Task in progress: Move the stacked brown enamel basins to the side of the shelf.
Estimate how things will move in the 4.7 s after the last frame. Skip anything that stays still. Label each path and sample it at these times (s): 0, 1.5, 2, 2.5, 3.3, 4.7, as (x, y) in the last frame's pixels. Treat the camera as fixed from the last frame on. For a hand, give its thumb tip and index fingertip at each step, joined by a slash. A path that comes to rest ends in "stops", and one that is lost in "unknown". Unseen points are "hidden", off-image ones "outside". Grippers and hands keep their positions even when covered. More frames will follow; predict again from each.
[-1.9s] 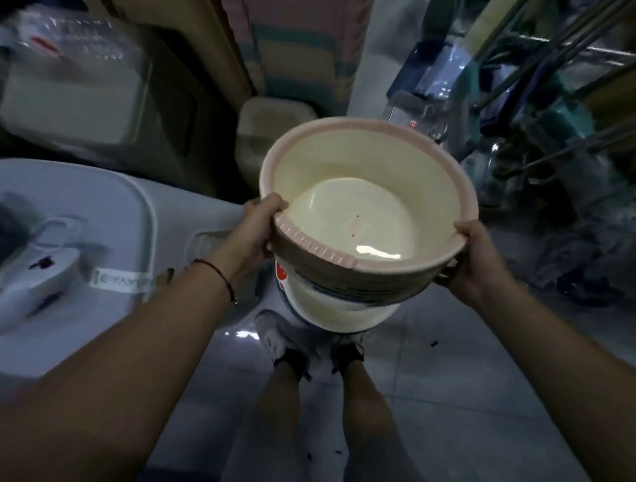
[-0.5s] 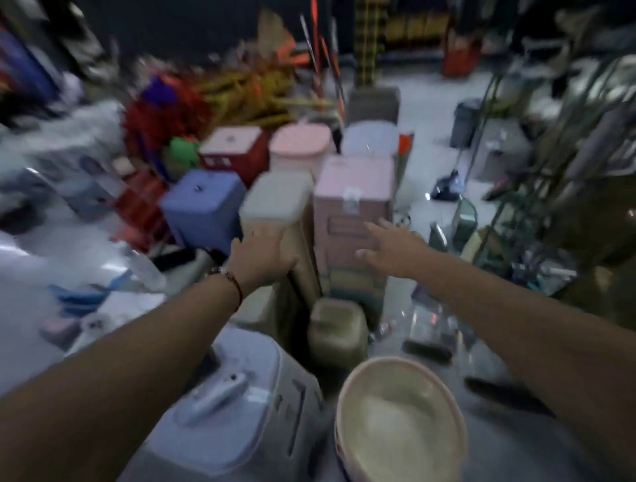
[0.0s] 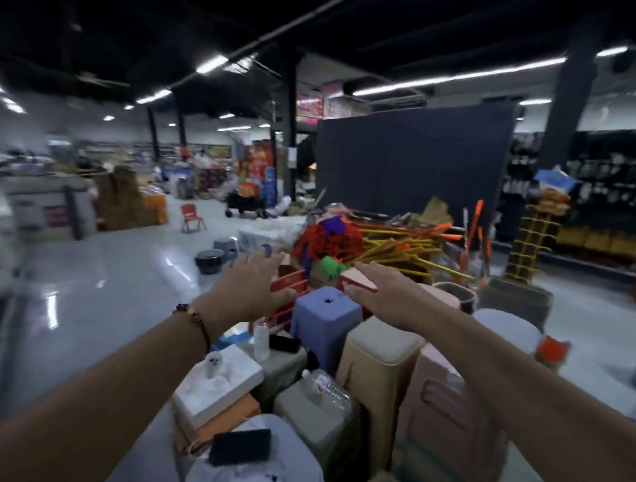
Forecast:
left hand: (295, 290)/(282, 250) outside (12, 268)/outside (46, 251)/(36, 235) (66, 232)/(66, 221) (105, 212)/(106, 207)
right hand: (345, 285)/(355, 259) outside/(13, 297) (48, 260)/(60, 239) (69, 241)/(79, 226) (81, 230)/(93, 221) (114, 211)/(123, 206)

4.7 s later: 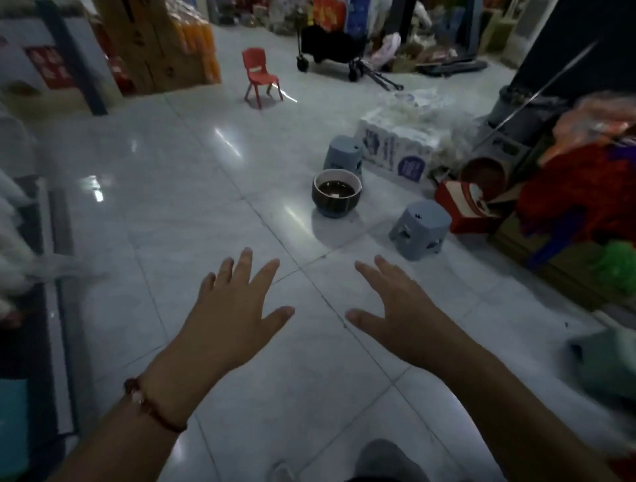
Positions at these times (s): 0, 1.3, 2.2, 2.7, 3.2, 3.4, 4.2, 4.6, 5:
stack of brown enamel basins: (336, 193) (336, 193) (336, 193) (336, 193) (337, 194) (338, 203) (349, 141) (368, 83) (379, 68)
left hand: (296, 305)/(276, 252) (306, 122)/(299, 108) (332, 103)/(330, 98) (330, 139)/(326, 139) (319, 171)/(318, 178) (315, 179)/(319, 188) (334, 111)/(334, 123) (351, 51)/(352, 66) (375, 21)/(375, 41)
right hand: (346, 310)/(356, 256) (329, 124)/(338, 113) (351, 108)/(358, 103) (351, 141)/(360, 143) (355, 178)/(360, 183) (365, 192)/(361, 201) (378, 119)/(371, 130) (390, 50)/(386, 67) (382, 32)/(378, 55)

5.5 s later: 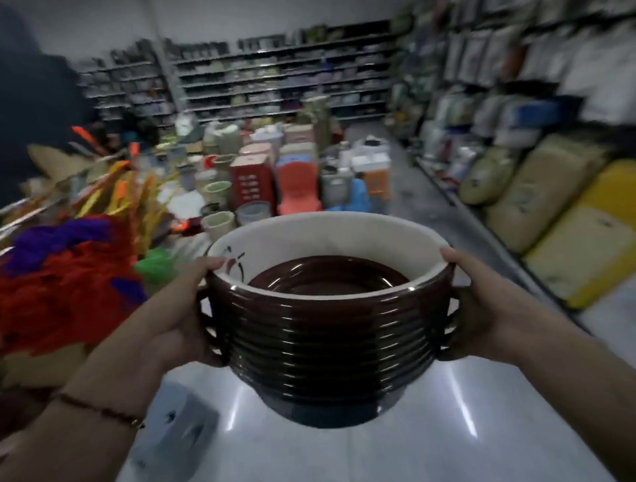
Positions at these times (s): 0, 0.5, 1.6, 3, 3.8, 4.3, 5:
stack of brown enamel basins: (330, 313) (485, 270) (432, 188) (470, 144) (502, 129) (487, 120) (454, 118)
left hand: (236, 265)/(247, 285) (399, 213)/(401, 238) (390, 148)/(392, 167) (439, 124)/(440, 138) (481, 110)/(478, 121) (462, 108)/(463, 117) (433, 107)/(433, 116)
right hand: (433, 252)/(415, 292) (625, 211)/(605, 261) (497, 161)/(488, 189) (515, 113)/(513, 131) (535, 109)/(529, 124) (514, 96)/(511, 109) (475, 99)/(474, 111)

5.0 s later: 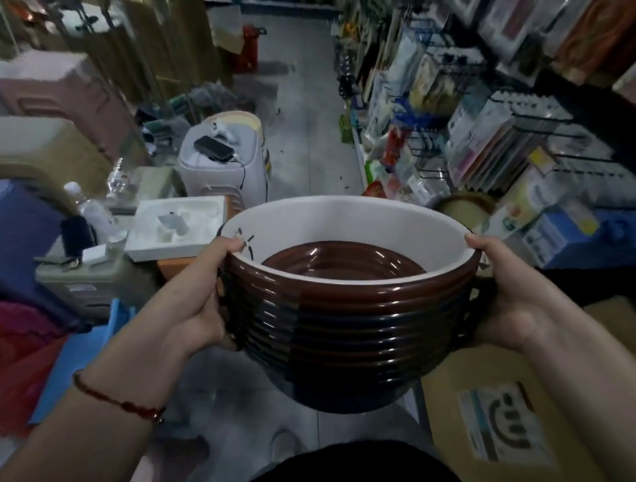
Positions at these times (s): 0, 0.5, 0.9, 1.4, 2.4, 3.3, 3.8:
stack of brown enamel basins: (348, 298) (362, 179) (360, 111) (329, 83) (268, 33) (216, 57) (215, 90)
left hand: (247, 244)/(265, 261) (304, 136)/(310, 155) (310, 84)/(315, 99) (282, 62)/(285, 83) (231, 33)/(242, 32) (199, 59)/(202, 75) (218, 96)/(218, 107)
right hand: (454, 238)/(435, 277) (430, 145)/(414, 174) (409, 80)/(400, 104) (367, 50)/(363, 76) (281, 13)/(284, 26) (224, 42)/(226, 50) (224, 77)/(223, 85)

